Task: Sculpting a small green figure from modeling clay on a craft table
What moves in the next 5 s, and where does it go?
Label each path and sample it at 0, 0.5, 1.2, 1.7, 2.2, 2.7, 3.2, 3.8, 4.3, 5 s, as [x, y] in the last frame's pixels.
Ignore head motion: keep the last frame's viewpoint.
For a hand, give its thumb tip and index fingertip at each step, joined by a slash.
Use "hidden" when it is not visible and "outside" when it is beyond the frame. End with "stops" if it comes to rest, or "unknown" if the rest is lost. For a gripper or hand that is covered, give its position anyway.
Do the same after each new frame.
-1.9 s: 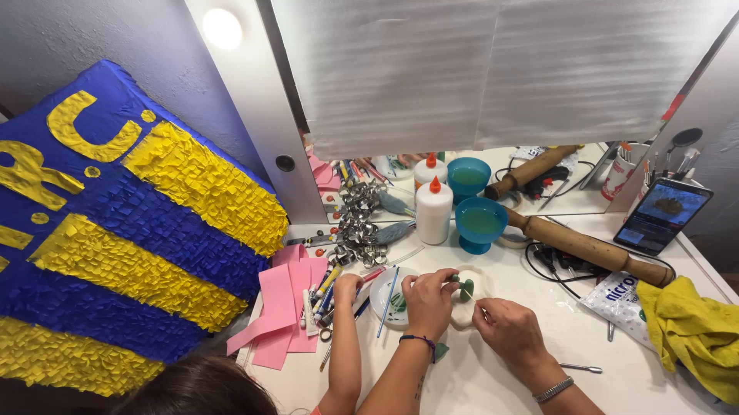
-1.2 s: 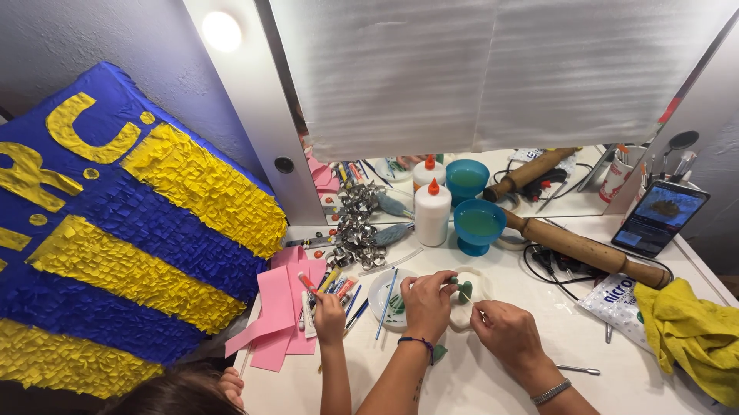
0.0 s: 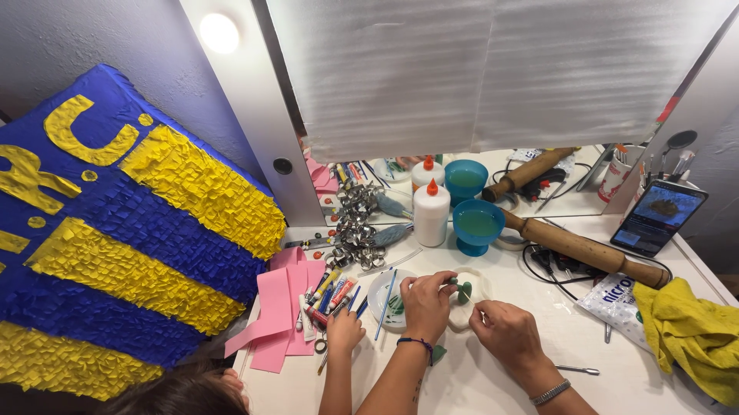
wooden toothpick: [470, 301] [470, 300] [483, 243] [461, 270] [458, 279] hidden hidden hidden hidden hidden
left hand: [443, 289]/[457, 277] [446, 287]/[457, 278] [458, 296]/[450, 269] [472, 299]/[445, 262] [467, 297]/[443, 261] stops
right hand: [479, 309]/[482, 318] [479, 307]/[482, 317] [475, 274]/[470, 250] [473, 271]/[470, 267] [465, 276]/[460, 275] [459, 280]/[456, 280] stops

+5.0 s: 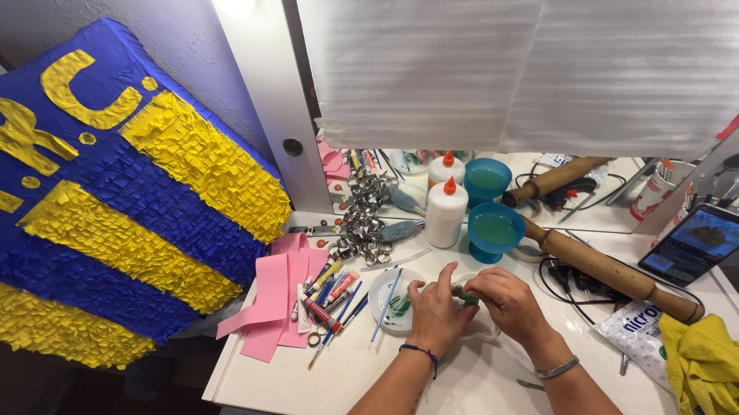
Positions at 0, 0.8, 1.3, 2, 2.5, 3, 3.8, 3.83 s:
wooden toothpick: hidden [493, 288] [481, 310] [476, 307] [474, 307] [475, 307] [489, 323] [492, 323]
left hand: [473, 308]/[455, 267] [479, 311]/[455, 266] [461, 303]/[460, 269] [459, 307]/[460, 268] [455, 307]/[460, 268] stops
right hand: [472, 288]/[467, 290] [498, 289]/[502, 285] [488, 316]/[490, 314] [482, 313]/[487, 326] [476, 311]/[483, 326] [479, 311]/[486, 329] [486, 312]/[489, 323] [489, 311]/[492, 320]

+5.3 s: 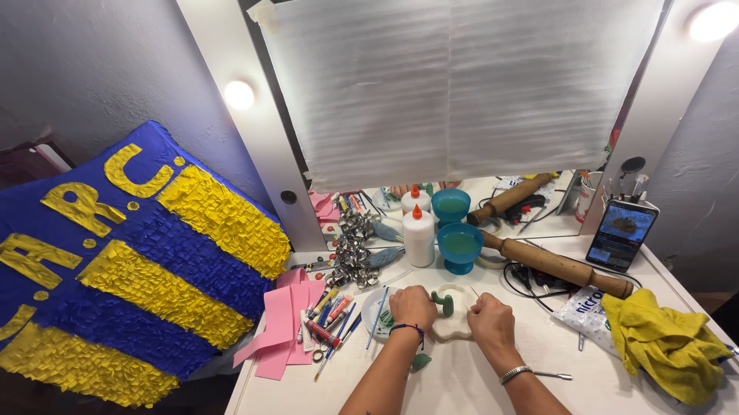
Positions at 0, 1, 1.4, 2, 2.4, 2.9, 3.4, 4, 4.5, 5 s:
wooden toothpick: [475, 293] [462, 266] [462, 262] [465, 270] [467, 276] [470, 284] [456, 276] [446, 266] [439, 269] [433, 275]
small lump of green clay: [420, 361] [420, 361] [420, 361] [420, 361] [418, 358] hidden hidden hidden [372, 330] [372, 330]
left hand: [426, 302]/[427, 306] [424, 301]/[428, 296] [424, 301]/[425, 295] [425, 317]/[420, 308] [423, 362]/[420, 355] [417, 343]/[410, 322] [440, 308]/[421, 278] [437, 302]/[427, 274] [439, 297]/[431, 277] [437, 292]/[431, 279]
right hand: [479, 311]/[478, 314] [462, 293]/[466, 288] [468, 290]/[466, 276] [477, 287]/[489, 292] [466, 283]/[489, 298] [471, 286]/[483, 290] [460, 273]/[465, 283] [454, 270]/[452, 265] [449, 266]/[448, 266] [438, 270]/[438, 272]

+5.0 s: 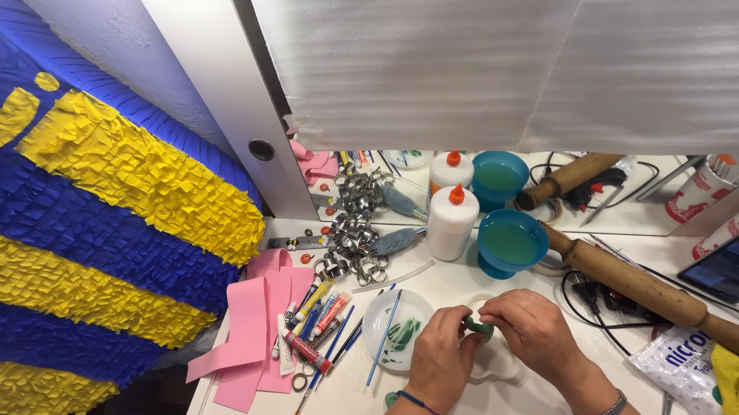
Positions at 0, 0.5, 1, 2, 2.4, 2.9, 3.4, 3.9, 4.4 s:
left hand: [478, 333]/[471, 314] [485, 346]/[474, 321] [484, 338]/[473, 311] stops

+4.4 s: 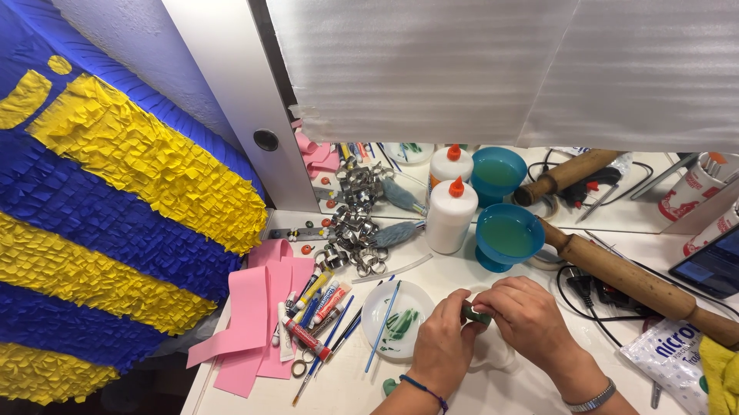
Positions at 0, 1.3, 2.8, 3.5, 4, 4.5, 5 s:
left hand: [475, 324]/[468, 296] [472, 325]/[467, 295] [475, 315]/[468, 271] [471, 317]/[459, 271] [470, 305]/[470, 301] [466, 305]/[470, 299] [465, 315]/[465, 283]
right hand: [480, 301]/[482, 301] [481, 301]/[483, 305] [480, 316]/[485, 305] stops

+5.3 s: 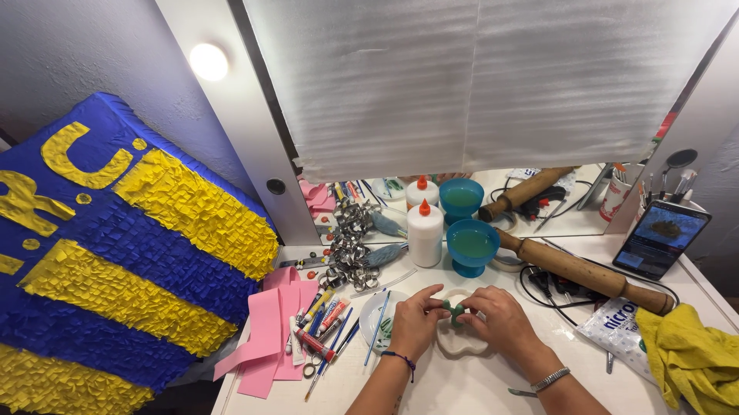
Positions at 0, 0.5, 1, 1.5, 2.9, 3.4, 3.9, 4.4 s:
right hand: [458, 318]/[461, 308] [457, 318]/[460, 307] [455, 320]/[449, 296] [457, 314]/[456, 301] stops

